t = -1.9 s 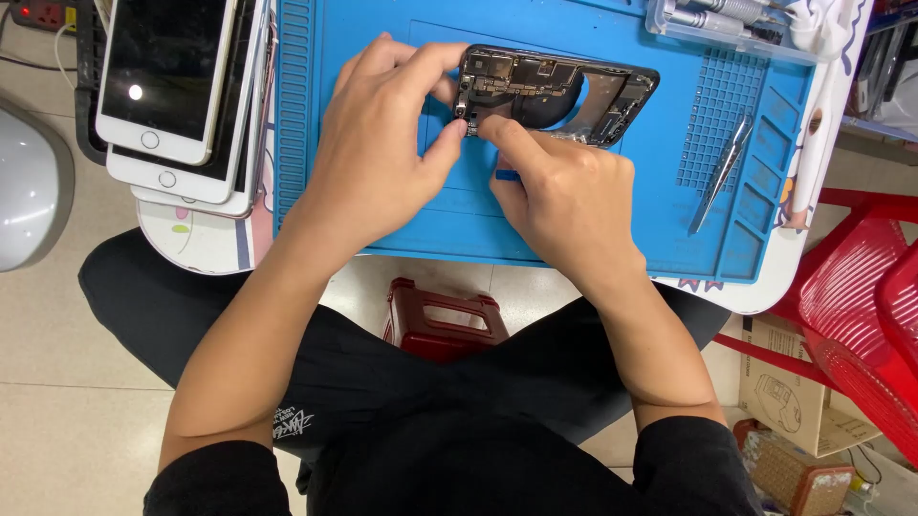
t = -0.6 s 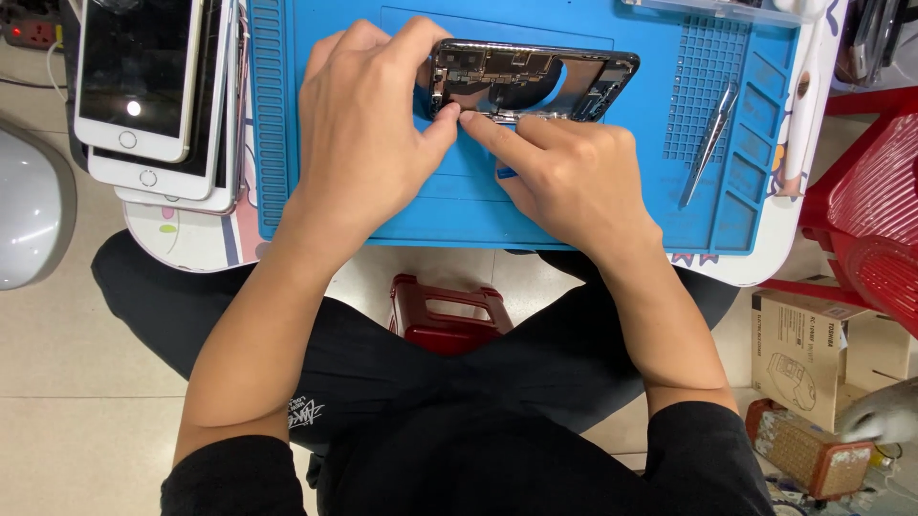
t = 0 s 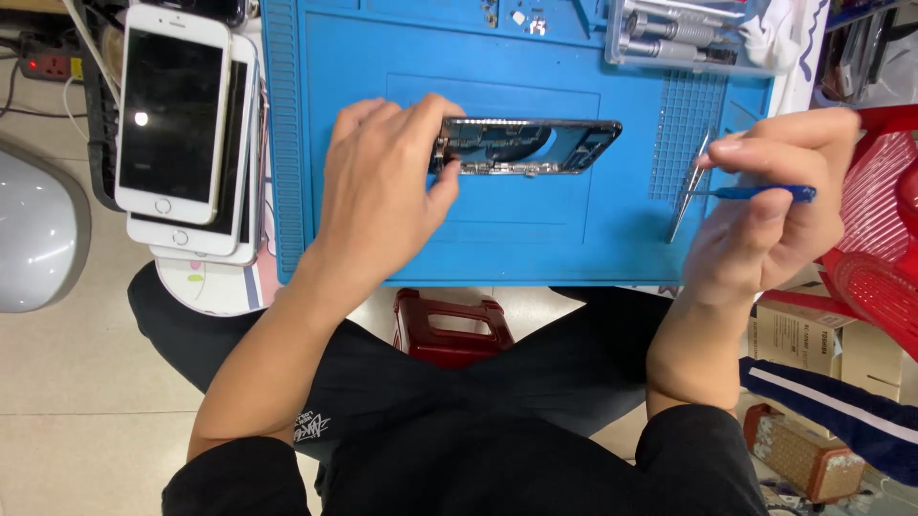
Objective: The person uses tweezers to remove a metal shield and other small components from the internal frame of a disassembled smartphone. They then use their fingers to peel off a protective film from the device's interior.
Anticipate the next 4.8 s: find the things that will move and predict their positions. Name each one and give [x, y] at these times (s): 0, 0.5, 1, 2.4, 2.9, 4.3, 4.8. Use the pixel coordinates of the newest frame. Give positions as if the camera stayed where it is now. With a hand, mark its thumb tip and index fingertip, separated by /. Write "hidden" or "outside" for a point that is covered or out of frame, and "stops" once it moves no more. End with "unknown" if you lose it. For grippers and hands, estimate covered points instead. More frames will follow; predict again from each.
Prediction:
curved metal tweezers: [688, 189] [688, 189] [688, 189] [711, 151] [734, 154] [751, 126] [746, 128]
blue precision screwdriver: [753, 192] outside outside hidden hidden hidden hidden
left hand: [454, 156]/[454, 123] [453, 160]/[456, 133] [460, 161]/[458, 127] [472, 159]/[471, 127] stops
right hand: [781, 197]/[719, 145] outside [765, 40]/[759, 30] [699, 129]/[679, 117] [718, 131]/[697, 120] [714, 107]/[703, 108] [713, 108]/[701, 110]

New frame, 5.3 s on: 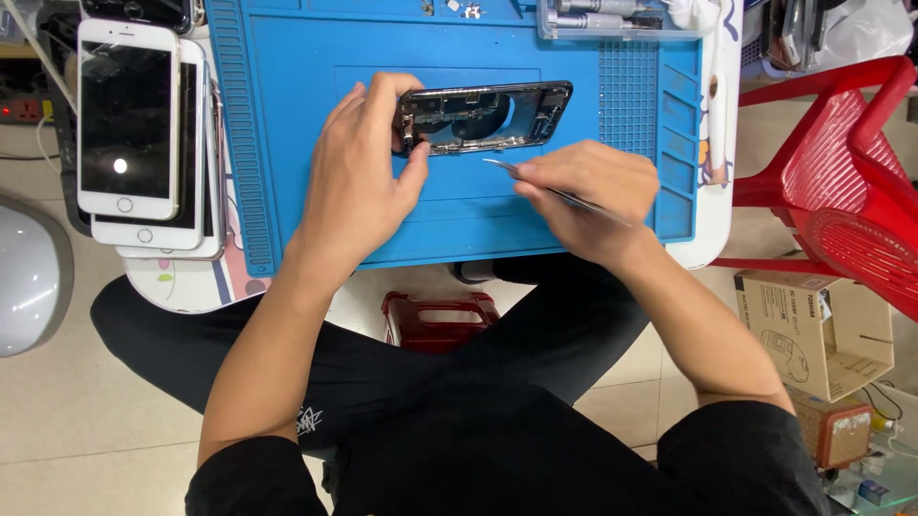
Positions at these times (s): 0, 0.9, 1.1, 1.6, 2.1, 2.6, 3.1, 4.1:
curved metal tweezers: [559, 193] [500, 175] [500, 174] [500, 173] [500, 172] [497, 168] [501, 166] [503, 160]
left hand: [421, 144]/[420, 96] [424, 144]/[420, 72] [425, 144]/[420, 72] [423, 146]/[424, 79] [423, 146]/[423, 86] [426, 144]/[427, 89] stops
right hand: [521, 176]/[525, 174] [457, 164]/[461, 159] [457, 163]/[459, 159] [456, 164]/[459, 159] [457, 164]/[460, 159] stops

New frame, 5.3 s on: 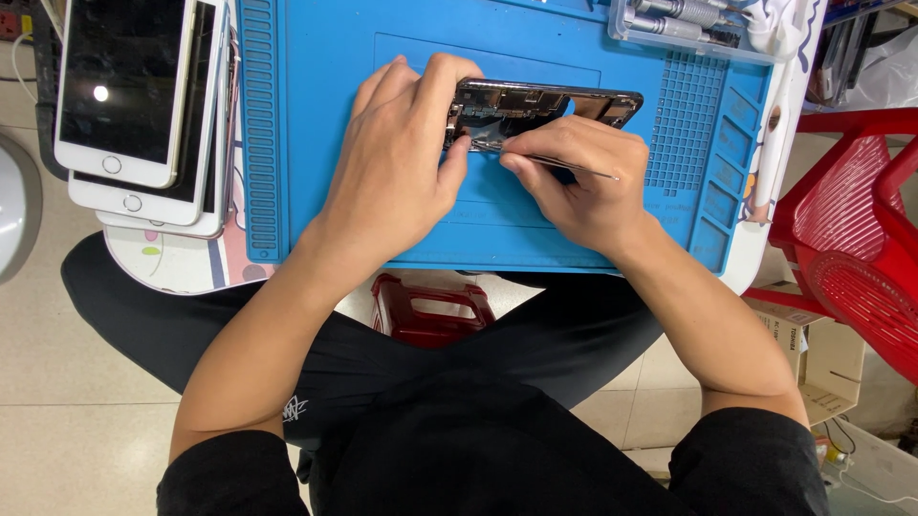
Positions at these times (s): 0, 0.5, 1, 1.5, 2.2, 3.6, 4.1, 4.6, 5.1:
disassembled smartphone frame: [539, 116] [550, 126] [557, 124] [555, 124] [554, 124] [532, 106] [536, 107] [539, 114] [539, 116]
curved metal tweezers: [551, 162] [568, 161] [561, 165] [560, 168] [559, 166] [537, 186] [533, 176] stops
left hand: [462, 138]/[471, 91] [462, 148]/[492, 114] [466, 153]/[497, 122] [467, 153]/[497, 121] [466, 152]/[496, 119] [456, 136]/[474, 59] [455, 135]/[477, 71] [459, 136]/[480, 89] [456, 138]/[482, 93]
right hand: [506, 152]/[509, 152] [524, 148]/[523, 154] [518, 152]/[526, 163] [517, 154]/[521, 163] [516, 153]/[519, 165] [512, 170]/[505, 183] [523, 161]/[505, 177] [535, 168]/[515, 185] [535, 170]/[514, 186]

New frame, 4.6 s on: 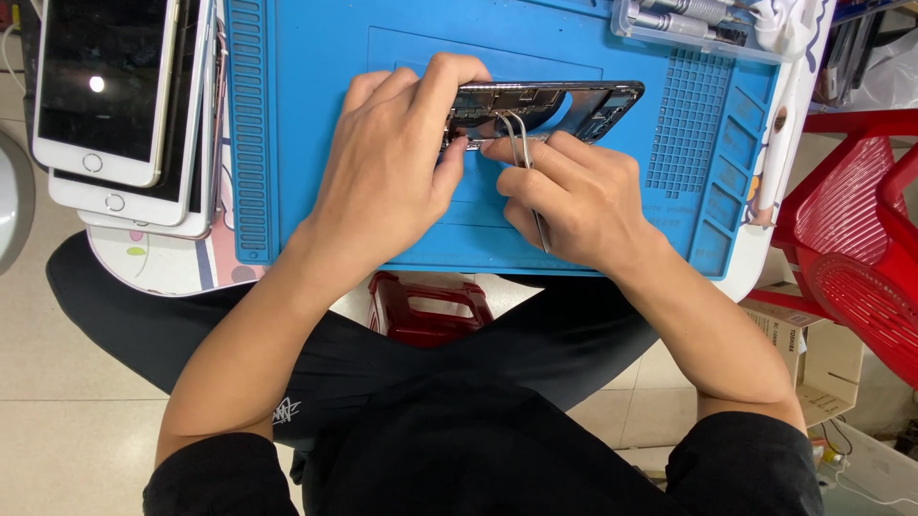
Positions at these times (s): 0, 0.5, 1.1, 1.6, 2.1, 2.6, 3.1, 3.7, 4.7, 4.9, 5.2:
curved metal tweezers: [529, 179] [529, 182] [567, 179] [590, 182] [605, 175] [616, 179] [611, 183] [607, 186] [566, 172] stops
left hand: [457, 136]/[479, 87] [454, 137]/[480, 92] [455, 140]/[481, 91] [456, 140]/[482, 92] [484, 143]/[481, 93] [475, 144]/[499, 91] [474, 146]/[505, 77] [477, 146]/[498, 83] [478, 136]/[504, 76] [478, 138]/[499, 75] [481, 142]/[484, 65]
right hand: [534, 169]/[514, 187] [535, 171]/[513, 188] [549, 197]/[526, 142] [532, 178]/[545, 164] [557, 163]/[562, 149] [560, 164]/[578, 162] [557, 169]/[574, 170] [548, 170]/[564, 175] [509, 173]/[519, 174] [509, 172]/[518, 173] [517, 174]/[526, 177]

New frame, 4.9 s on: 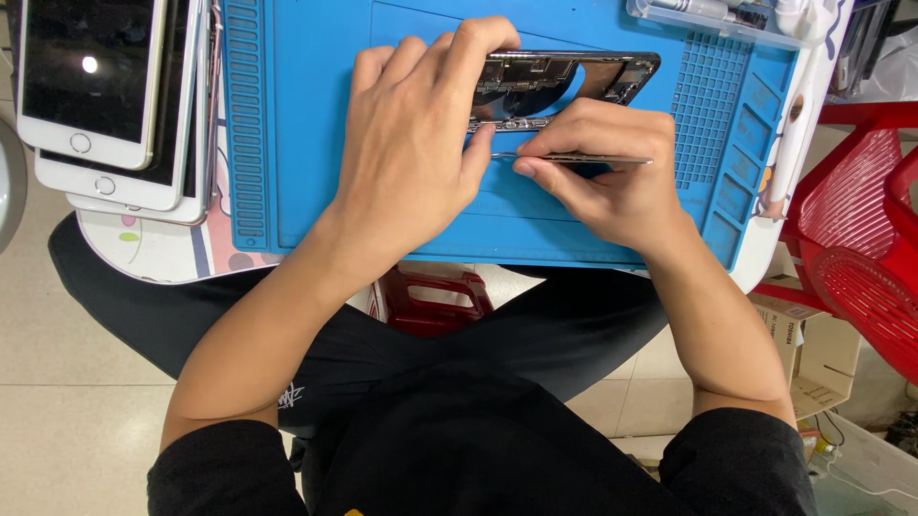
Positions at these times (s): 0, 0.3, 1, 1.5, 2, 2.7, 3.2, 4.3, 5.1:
disassembled smartphone frame: [549, 89] [548, 89] [551, 92] [552, 93] [553, 91] [555, 96] [557, 98] [547, 102] [536, 102]
curved metal tweezers: [572, 158] [581, 159] [561, 162] [570, 157] [575, 153] [592, 150] [778, 239] [716, 236] [716, 236]
left hand: [481, 121]/[506, 52] [485, 125]/[490, 41] [482, 125]/[508, 54] [484, 117]/[518, 44] [485, 118]/[517, 44] [466, 115]/[514, 59] [477, 123]/[522, 54] [472, 130]/[513, 60] [466, 130]/[483, 70]
right hand: [514, 157]/[524, 158] [522, 159]/[532, 162] [511, 150]/[525, 146] [512, 148]/[524, 143] [514, 146]/[525, 140] [524, 141]/[536, 138] [727, 205]/[737, 194] [511, 100]/[514, 20] [509, 101]/[511, 40]

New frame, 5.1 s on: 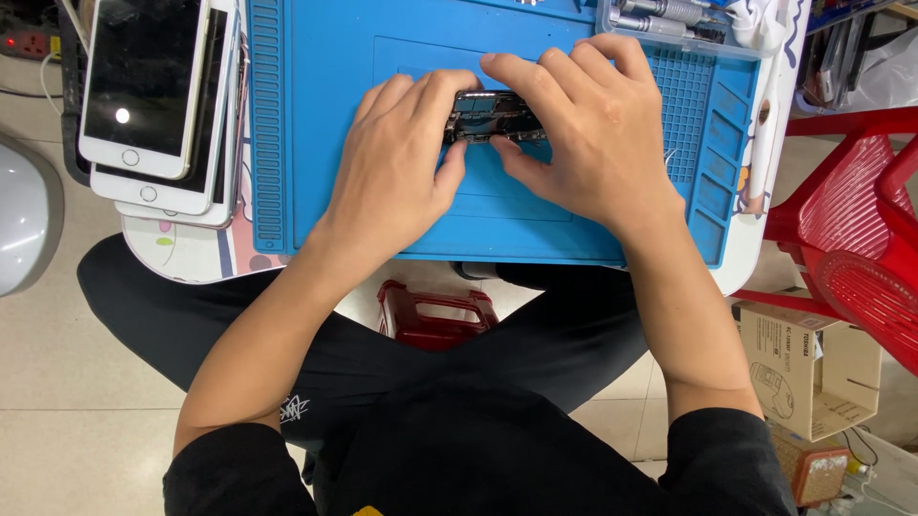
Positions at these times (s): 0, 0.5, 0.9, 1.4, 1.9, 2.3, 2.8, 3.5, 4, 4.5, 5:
disassembled smartphone frame: [519, 116] [531, 116] [538, 115] [540, 112] [536, 115] [533, 108] [528, 111] stops
blue precision screwdriver: hidden hidden hidden outside [550, 102] [514, 96] [508, 97] [504, 98] stops
right hand: [497, 118]/[494, 64] [533, 117]/[545, 47] unknown

